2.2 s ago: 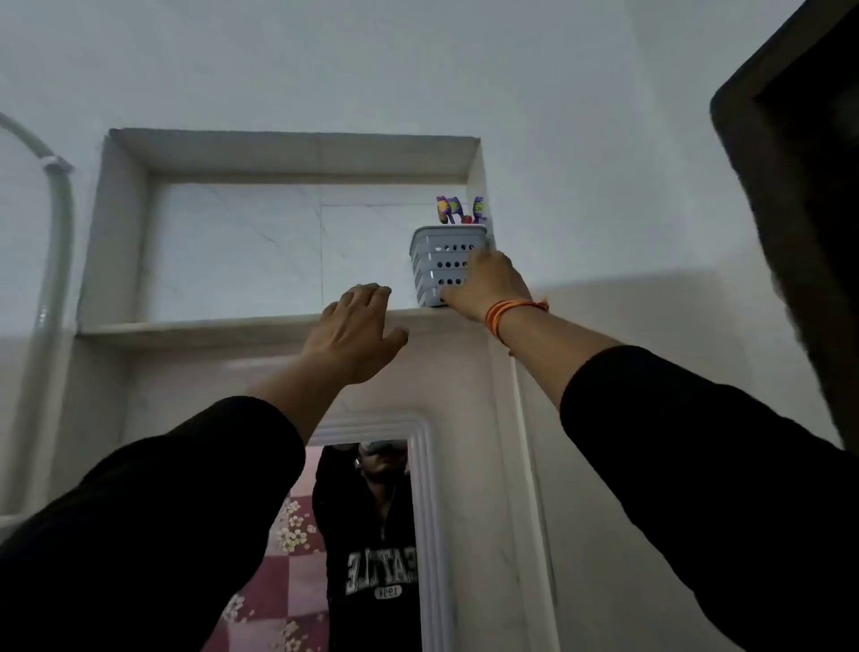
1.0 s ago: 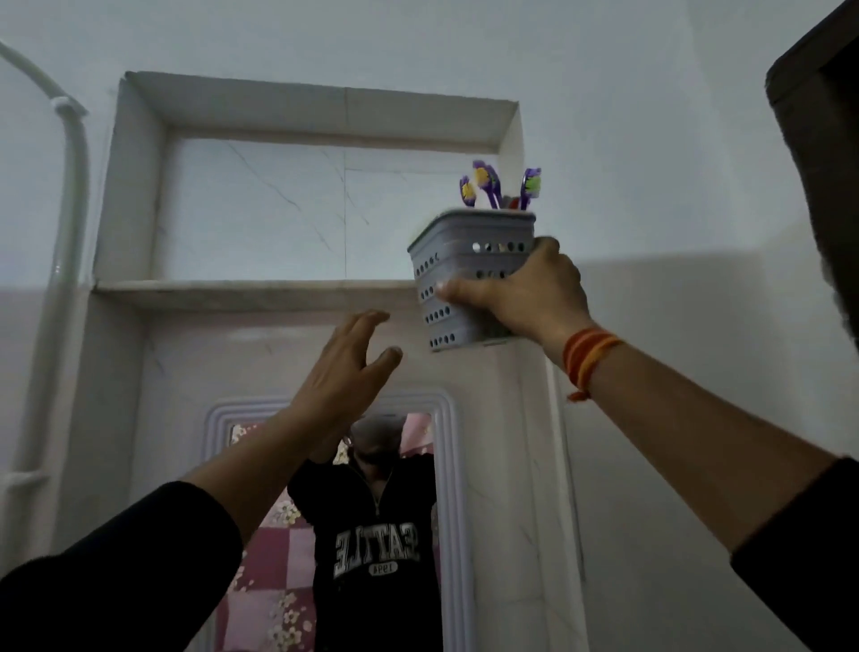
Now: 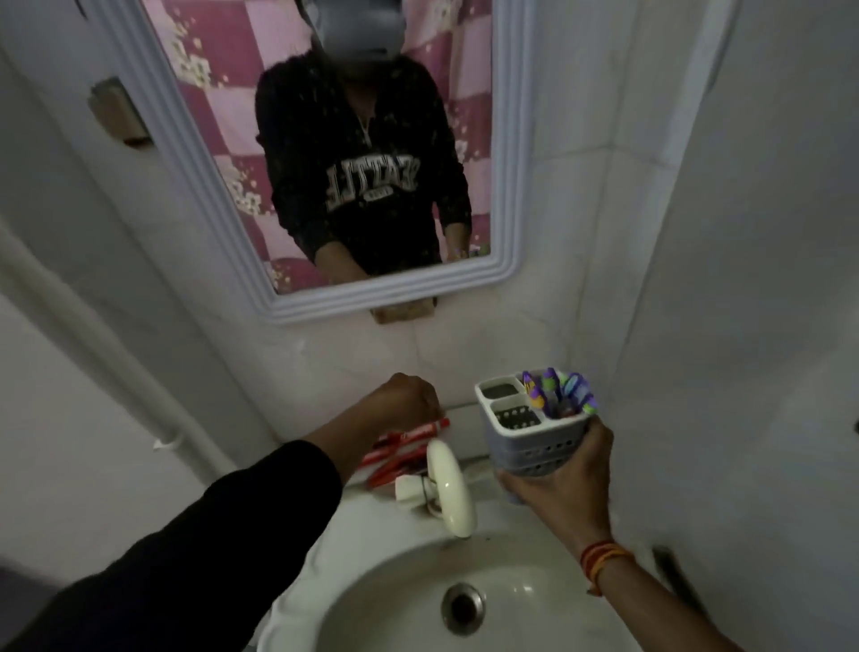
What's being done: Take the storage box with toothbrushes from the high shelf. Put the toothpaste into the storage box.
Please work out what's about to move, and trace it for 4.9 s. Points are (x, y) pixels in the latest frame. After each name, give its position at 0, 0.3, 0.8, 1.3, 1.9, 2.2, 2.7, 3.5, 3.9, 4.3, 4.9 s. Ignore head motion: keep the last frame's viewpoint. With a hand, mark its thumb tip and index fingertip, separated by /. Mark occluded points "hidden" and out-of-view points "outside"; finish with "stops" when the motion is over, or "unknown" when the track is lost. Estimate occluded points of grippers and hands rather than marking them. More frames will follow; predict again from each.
grey perforated toothbrush storage box: (534, 428) (516, 473) (515, 477) (513, 473) stops
red toothpaste tube with white cap: hidden hidden (402, 471) (502, 395) (522, 438) (522, 438) (522, 438) hidden hidden hidden hidden
wide flattened red toothpaste tube: (409, 436) (409, 436) (409, 436) (409, 436) (409, 436) (423, 422) (465, 387) (520, 425) (529, 424) stops
left hand: (441, 415)/(431, 415) (428, 440)/(423, 442) (437, 438)/(427, 448) (512, 404)/(509, 394) (463, 400)/(462, 405) (424, 430)/(422, 417) (478, 398)/(476, 371) (518, 412)/(540, 399) (530, 410)/(540, 400) (537, 417)/(523, 410) (374, 494)/(380, 476)
right hand: (496, 479)/(566, 414) (479, 537)/(543, 476) (479, 536)/(532, 471) (483, 529)/(532, 468) (491, 530)/(527, 468) (492, 532)/(530, 467) (494, 529)/(531, 464) (493, 525)/(539, 465) (491, 531)/(526, 462) (493, 531)/(530, 460) (482, 535)/(525, 466)

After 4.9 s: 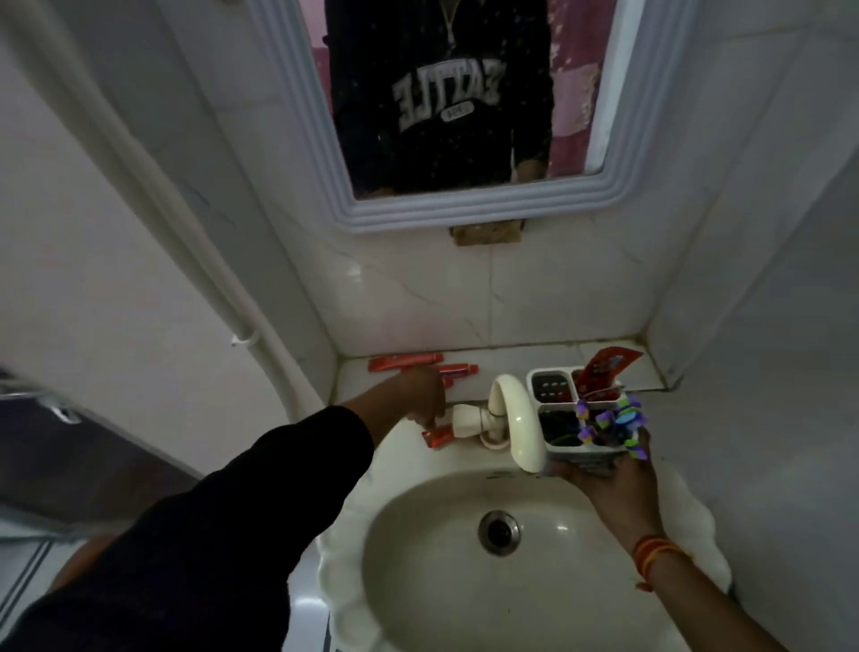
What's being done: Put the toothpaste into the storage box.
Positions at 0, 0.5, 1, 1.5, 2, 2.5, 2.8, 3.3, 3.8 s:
squeezed red toothpaste tube: (440, 436) (448, 398) (571, 361) (567, 428) stops
small red toothpaste tube: (440, 382) (440, 382) (431, 383) (421, 385) (412, 387) (450, 383) (574, 391) hidden hidden
small red toothpaste tube with red cap: (452, 370) (452, 370) (452, 370) (452, 370) (452, 370) (452, 370) (449, 371) (442, 375) (435, 378)
left hand: (431, 417)/(436, 402) (426, 403)/(429, 396) (566, 333)/(569, 320) (522, 350)/(515, 354) (443, 381)/(445, 378) (464, 372)/(464, 345) (561, 386)/(560, 371) (497, 350)/(492, 353) (453, 374)/(456, 365)
right hand: (542, 473)/(594, 415) (546, 470)/(596, 415) (561, 465)/(606, 405) (558, 464)/(598, 408) (566, 463)/(601, 406) (562, 464)/(604, 405) stops

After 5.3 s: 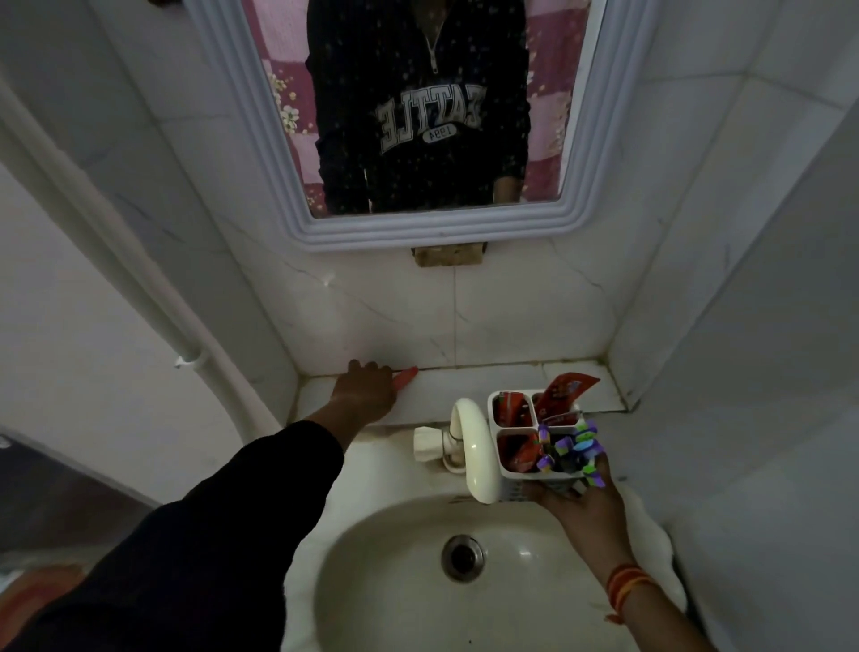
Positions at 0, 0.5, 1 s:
slim red toothpaste tube: (396, 382) (512, 377) (516, 409)
left hand: (392, 385)/(399, 367) (510, 371)/(511, 354) (536, 362)/(499, 402)

